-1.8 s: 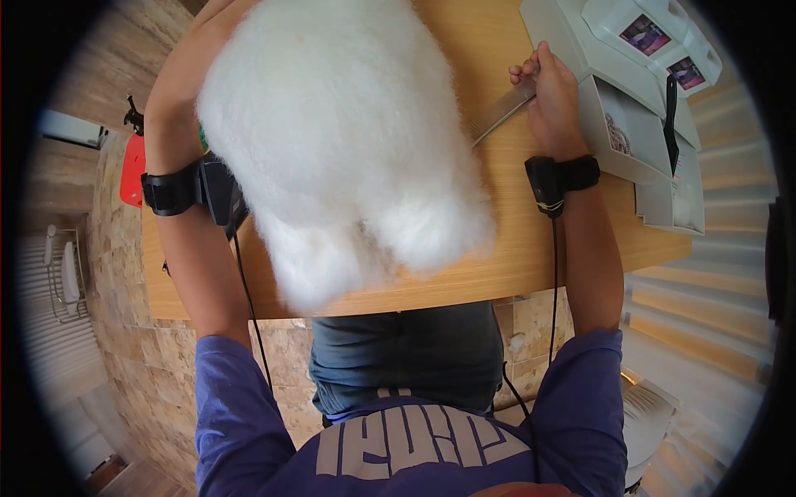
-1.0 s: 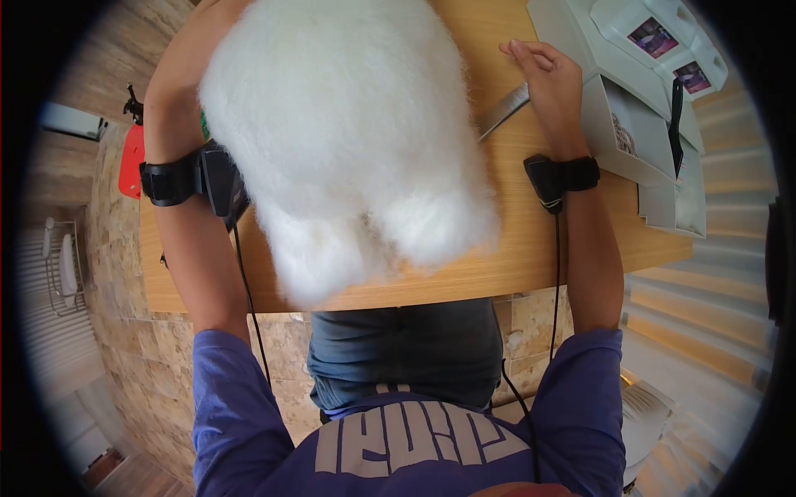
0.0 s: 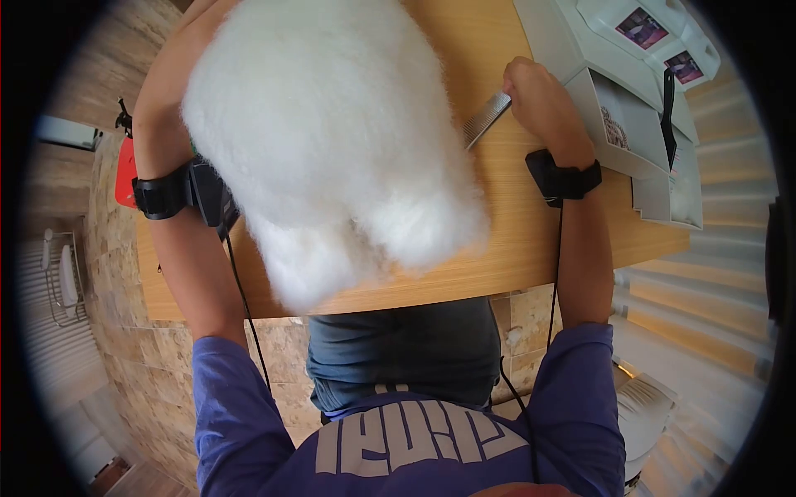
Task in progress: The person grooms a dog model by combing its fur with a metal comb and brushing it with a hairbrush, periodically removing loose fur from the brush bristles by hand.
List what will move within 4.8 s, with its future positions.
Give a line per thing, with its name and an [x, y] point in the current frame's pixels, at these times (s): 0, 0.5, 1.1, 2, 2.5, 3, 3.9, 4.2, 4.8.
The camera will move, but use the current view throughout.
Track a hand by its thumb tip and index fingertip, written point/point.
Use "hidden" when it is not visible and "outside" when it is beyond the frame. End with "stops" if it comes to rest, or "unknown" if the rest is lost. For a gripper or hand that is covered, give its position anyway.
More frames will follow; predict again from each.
fluffy white dog model: [330, 127] [321, 136] [328, 135] [334, 138] [327, 142] [328, 141] [351, 91] [341, 95] [322, 132]
left hand: outside outside/[280, 0] outside outside outside [308, 4]/outside outside outside [279, 4]/[295, 0]
right hand: [516, 83]/[517, 88] [512, 64]/[512, 65] [473, 92]/[496, 116] [486, 176]/[494, 173] [529, 38]/[532, 80] [629, 33]/[620, 62] [718, 155]/[707, 187] [679, 184]/[680, 189] [676, 208]/[684, 203]

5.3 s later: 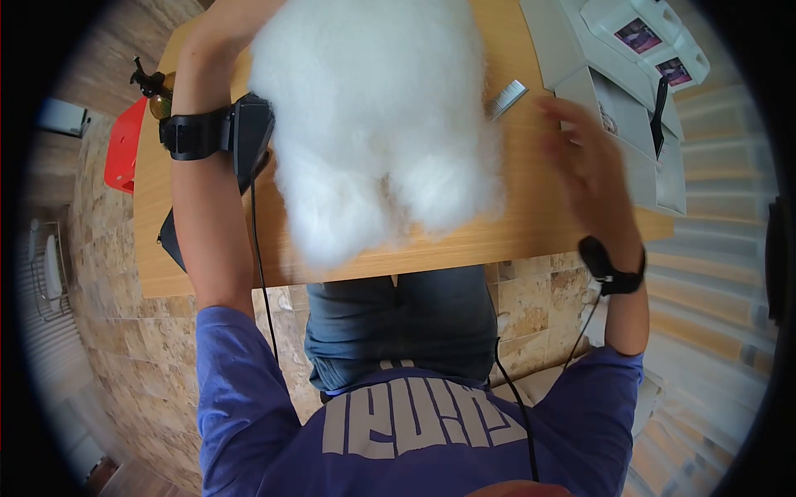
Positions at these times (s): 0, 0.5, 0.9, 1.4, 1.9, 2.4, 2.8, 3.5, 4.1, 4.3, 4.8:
fluffy white dog model: [373, 106] [381, 113] [403, 119] [386, 131] [383, 124] [393, 117] [382, 105] [385, 117] [385, 127] [387, 127] [373, 134]
right hand: [549, 133]/[552, 107] [514, 136]/[518, 152] [556, 170]/[556, 188] [643, 195]/[633, 197] [722, 244]/[709, 228] [677, 172]/[678, 185] [680, 175]/[677, 169] [674, 182]/[677, 172] [609, 195]/[617, 168] [546, 206]/[562, 160] [595, 200]/[592, 190]

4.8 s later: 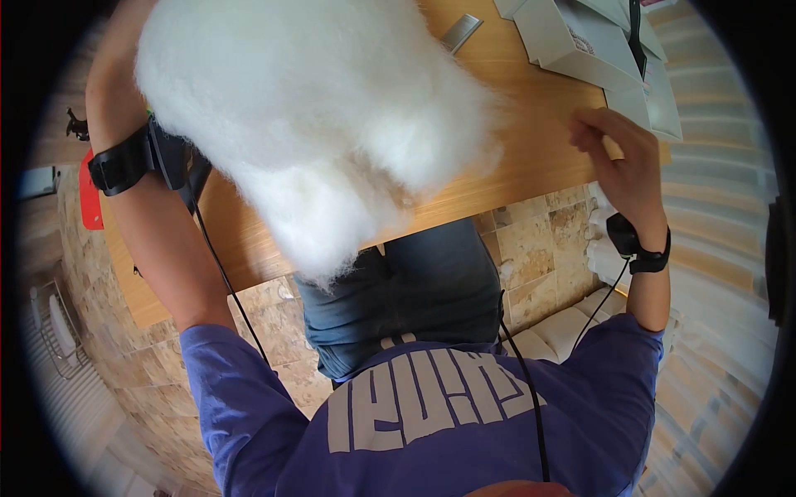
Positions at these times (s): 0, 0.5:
right hand: [580, 126]/[575, 115] [527, 124]/[536, 67]

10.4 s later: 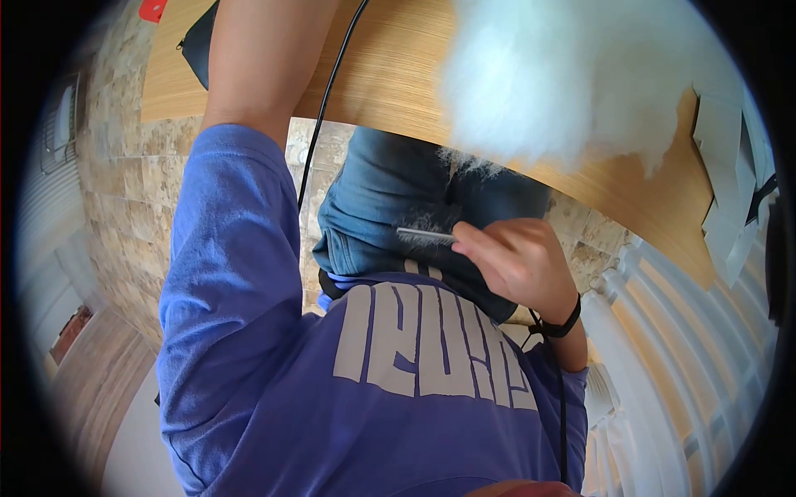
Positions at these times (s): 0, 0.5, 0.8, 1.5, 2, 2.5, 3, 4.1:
metal comb: hidden hidden hidden [605, 261] [660, 224] [685, 199] [681, 177] [685, 162]

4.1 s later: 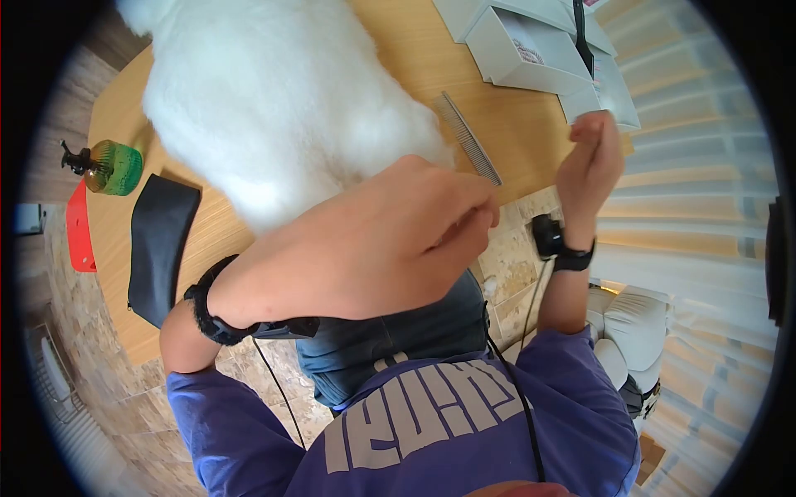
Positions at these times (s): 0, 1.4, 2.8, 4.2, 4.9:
fluffy white dog model: [274, 99] [274, 99] [294, 53] [332, 44] [321, 63]
left hand: [473, 223]/[478, 226] [459, 331]/[467, 312] [326, 190]/[322, 159] [239, 142]/[229, 116] [210, 164]/[191, 131]
right hand: [587, 114]/[579, 127] [590, 75]/[594, 69] unknown

